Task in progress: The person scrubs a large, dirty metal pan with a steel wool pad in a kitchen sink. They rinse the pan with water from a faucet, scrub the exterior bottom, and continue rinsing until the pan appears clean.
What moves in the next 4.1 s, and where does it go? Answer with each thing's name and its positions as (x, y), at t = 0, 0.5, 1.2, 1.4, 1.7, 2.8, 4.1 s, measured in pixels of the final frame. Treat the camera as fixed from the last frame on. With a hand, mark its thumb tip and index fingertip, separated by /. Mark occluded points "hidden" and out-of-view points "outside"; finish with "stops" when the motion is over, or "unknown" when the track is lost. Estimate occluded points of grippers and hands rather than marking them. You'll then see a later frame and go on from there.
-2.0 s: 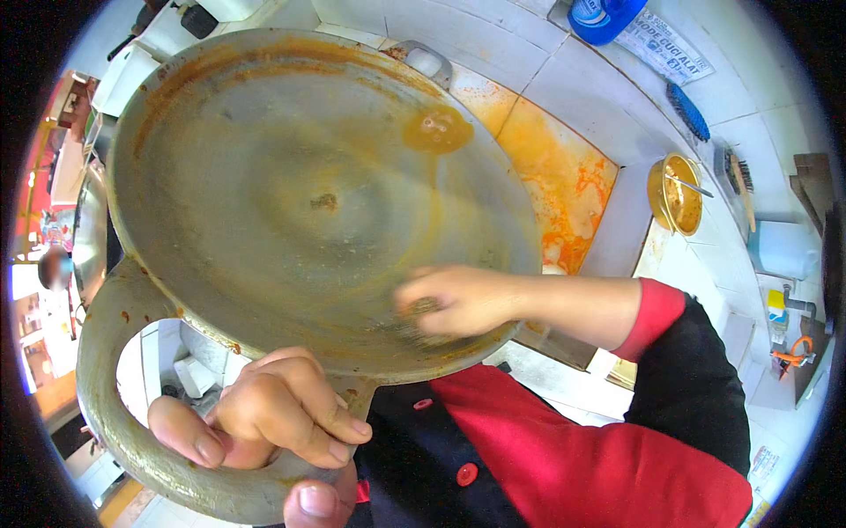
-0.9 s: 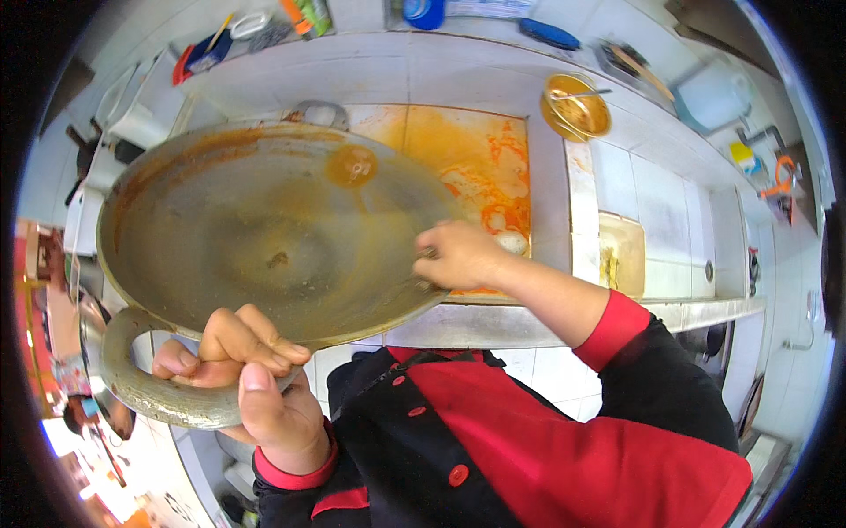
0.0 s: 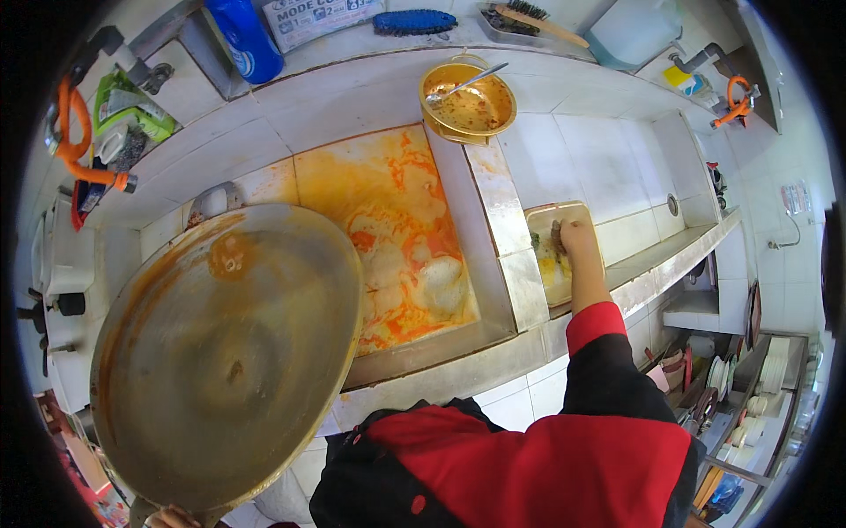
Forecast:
large two-handled metal wok: (230, 356) (222, 355) (152, 447) (191, 409) (208, 393) (198, 416) (201, 360)
steel wool pad: (558, 238) (543, 229) (509, 211) (391, 278) (412, 254) (365, 307) (370, 326)
left hand: outside outside outside outside (314, 495)/(269, 505) outside (91, 437)/(86, 419)
right hand: (560, 222)/(561, 225) (532, 233)/(537, 226) (511, 225)/(506, 211) (387, 291)/(389, 269) (396, 267)/(402, 239) (371, 343)/(367, 298) (369, 346)/(368, 323)

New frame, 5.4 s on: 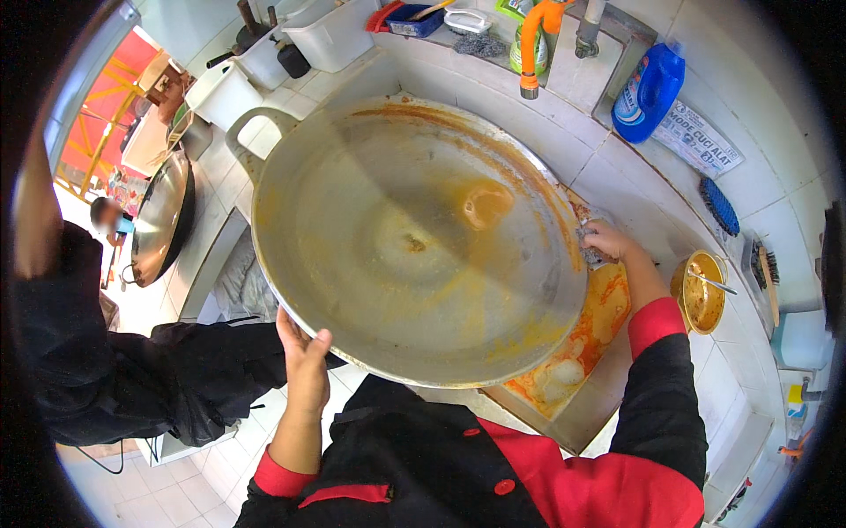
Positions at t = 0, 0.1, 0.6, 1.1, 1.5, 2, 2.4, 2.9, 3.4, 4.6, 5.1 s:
large two-handled metal wok: (418, 243) (419, 244) (429, 259) (428, 266) (425, 255) (374, 267) (382, 279) (382, 288) (390, 297) (399, 294) (404, 295)
steel wool pad: (588, 240) (591, 248) (601, 318) (564, 356) (542, 358) (551, 331) (510, 357) (472, 349) (562, 354) (625, 371) (540, 365)
left hand: (326, 330)/(289, 298) (342, 338)/(296, 297) (293, 258)/(283, 222) (297, 237)/(291, 204) (318, 315)/(317, 287) (371, 380)/(362, 374) (383, 392)/(377, 384) (387, 391)/(381, 387) (393, 393)/(383, 390) (394, 394)/(384, 391) (390, 388)/(382, 385)
right hand: (583, 242)/(579, 231) (588, 254)/(586, 239) (593, 327)/(608, 299) (554, 369)/(579, 341) (532, 374)/(545, 350) (552, 324)/(555, 318) (514, 355)/(517, 349) (471, 353)/(470, 347) (566, 354)/(568, 349) (621, 363)/(628, 362) (542, 362)/(548, 357)

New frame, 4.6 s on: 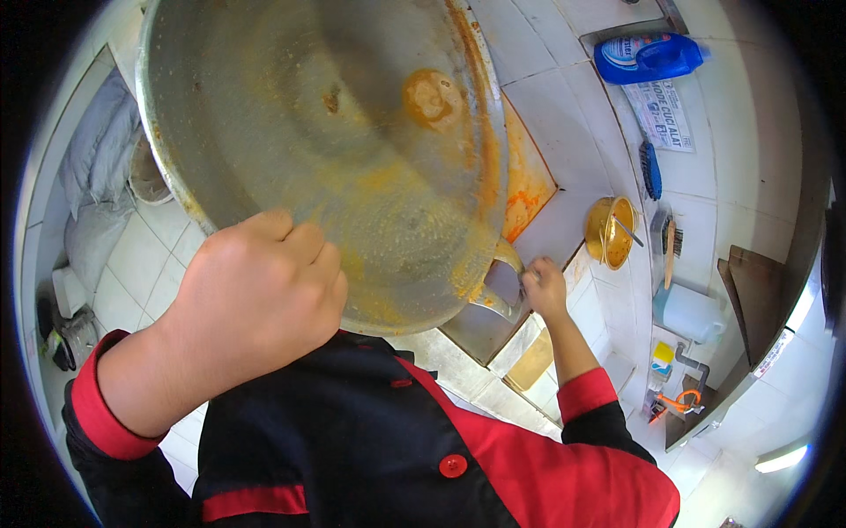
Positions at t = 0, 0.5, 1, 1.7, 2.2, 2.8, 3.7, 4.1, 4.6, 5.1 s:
large two-handled metal wok: (332, 129) (341, 131) (335, 126) (389, 117) (387, 94) (372, 47) (331, 76) (323, 89) (331, 88) (448, 46)
steel wool pad: (529, 281) (446, 259) (452, 291) (555, 264) (510, 327) (558, 393) hidden (619, 346) (502, 322) (538, 332)
left hand: (308, 300)/(294, 297) (299, 289)/(290, 287) (297, 272)/(282, 269) (235, 233)/(218, 208) (150, 107)/(146, 80) (352, 269)/(353, 204) unknown
right hand: (526, 272)/(531, 272) (452, 256)/(455, 252) (445, 286)/(451, 282) (544, 270)/(543, 263) (490, 340)/(489, 315) (530, 423)/(537, 330) unknown

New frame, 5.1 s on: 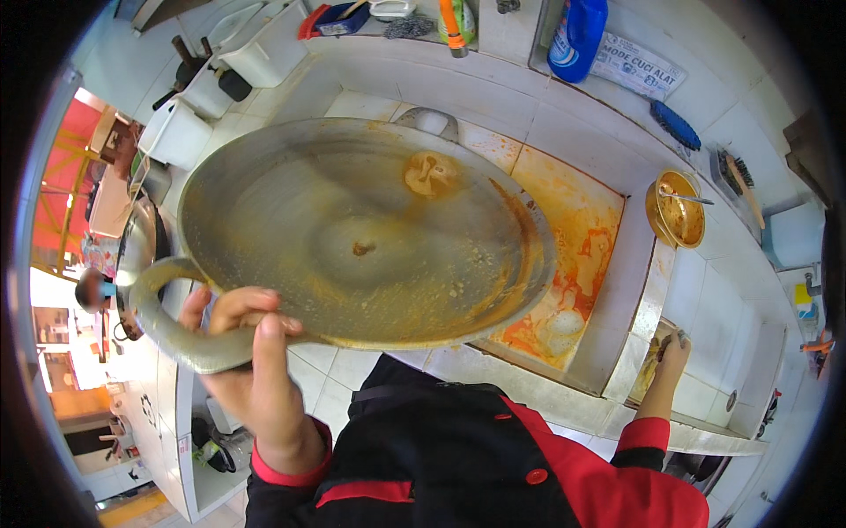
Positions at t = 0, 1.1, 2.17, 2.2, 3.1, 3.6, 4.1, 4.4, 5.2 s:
large two-handled metal wok: (364, 238) (383, 240) (346, 231) (346, 231) (352, 223) (368, 219) (378, 239) (370, 241) (373, 245)
steel wool pad: (670, 345) (572, 293) (524, 302) (524, 295) (530, 247) (535, 307) (531, 322) (505, 357) (535, 234)
left hand: (269, 320)/(201, 283) (197, 246)/(191, 239) (193, 334)/(189, 322) (194, 340)/(193, 326) (259, 372)/(206, 356) (272, 353)/(221, 347) (252, 353)/(238, 383) (255, 401)/(261, 414) (239, 394)/(253, 383)
right hand: (675, 332)/(676, 332) (565, 306)/(567, 286) (528, 307)/(534, 303) (528, 302)/(533, 298) (533, 243)/(531, 240) (542, 315)/(541, 312) (537, 322)/(535, 322) (515, 354)/(512, 354) (535, 232)/(534, 229)

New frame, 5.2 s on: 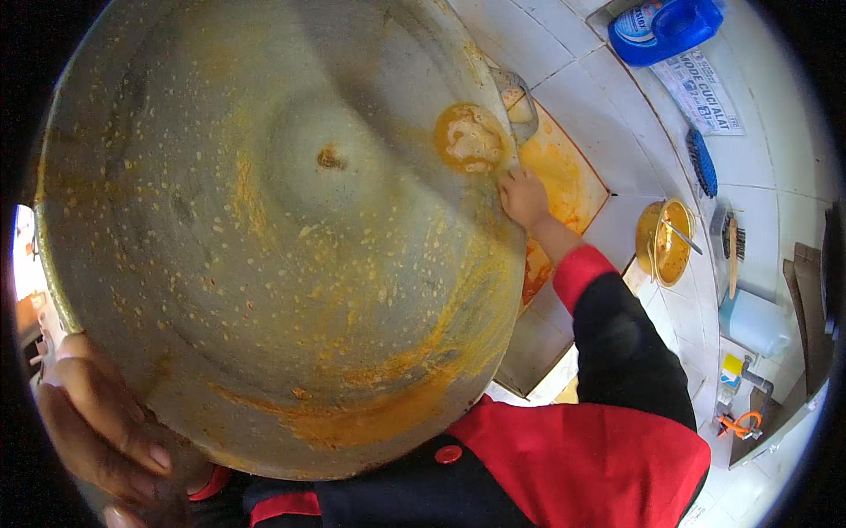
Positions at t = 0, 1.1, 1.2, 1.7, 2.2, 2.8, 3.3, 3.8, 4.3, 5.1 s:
large two-handled metal wok: (304, 195) (302, 255) (287, 260) (308, 220) (301, 220) (313, 218) (256, 248) (332, 149) (304, 201) (320, 127)
steel wool pad: (504, 191) (507, 322) (477, 338) (292, 330) (210, 251) (207, 303) (259, 334) (173, 68) (129, 195) (202, 55)
right hand: (505, 190)/(504, 186) (490, 327)/(503, 312) (459, 352)/(473, 332) (276, 337)/(282, 327) (200, 236)/(215, 236) (202, 301)/(210, 298) (245, 348)/(253, 319) (178, 38)/(188, 41) (123, 201)/(130, 191) (206, 36)/(222, 39)

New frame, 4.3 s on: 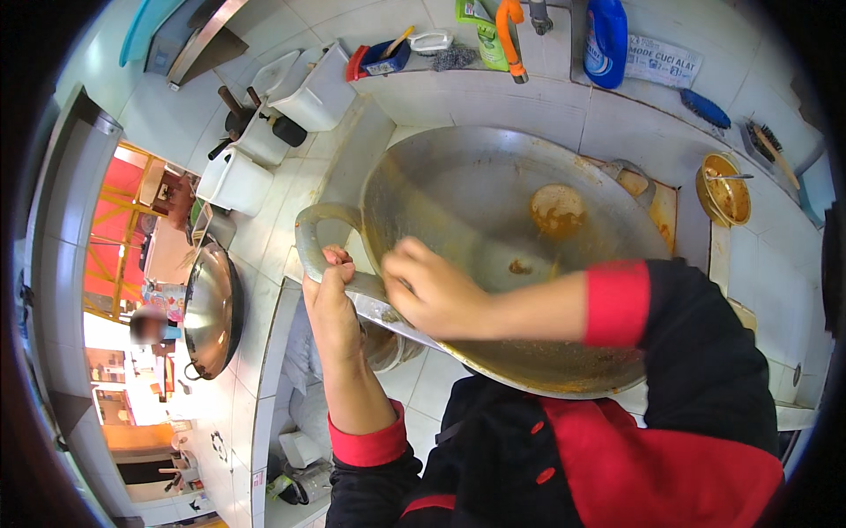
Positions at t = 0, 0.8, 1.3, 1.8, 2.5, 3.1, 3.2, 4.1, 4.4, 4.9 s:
large two-handled metal wok: (516, 259) (514, 221) (507, 269) (543, 275) (549, 268) (539, 272) (541, 276) (475, 278) (479, 285) (511, 296)
steel wool pad: (397, 284) (384, 208) (659, 336) (532, 362) (466, 335) (620, 419) (641, 401) (499, 336) (536, 357) (649, 300)
left hand: (343, 267)/(340, 257) (365, 266)/(346, 250) (372, 292)/(348, 263) (389, 263)/(371, 242) (372, 264)/(351, 250) (360, 264)/(344, 249) (359, 266)/(345, 248) (391, 246)/(372, 232) (382, 245)/(371, 233) (357, 245)/(352, 240)
right hand: (394, 286)/(395, 283) (383, 195)/(392, 196) (652, 349)/(651, 341) (523, 362)/(524, 356) (470, 335)/(481, 334) (610, 433)/(621, 414) (630, 416)/(643, 401) (476, 359)/(488, 312) (519, 381)/(518, 343) (643, 310)/(641, 283)

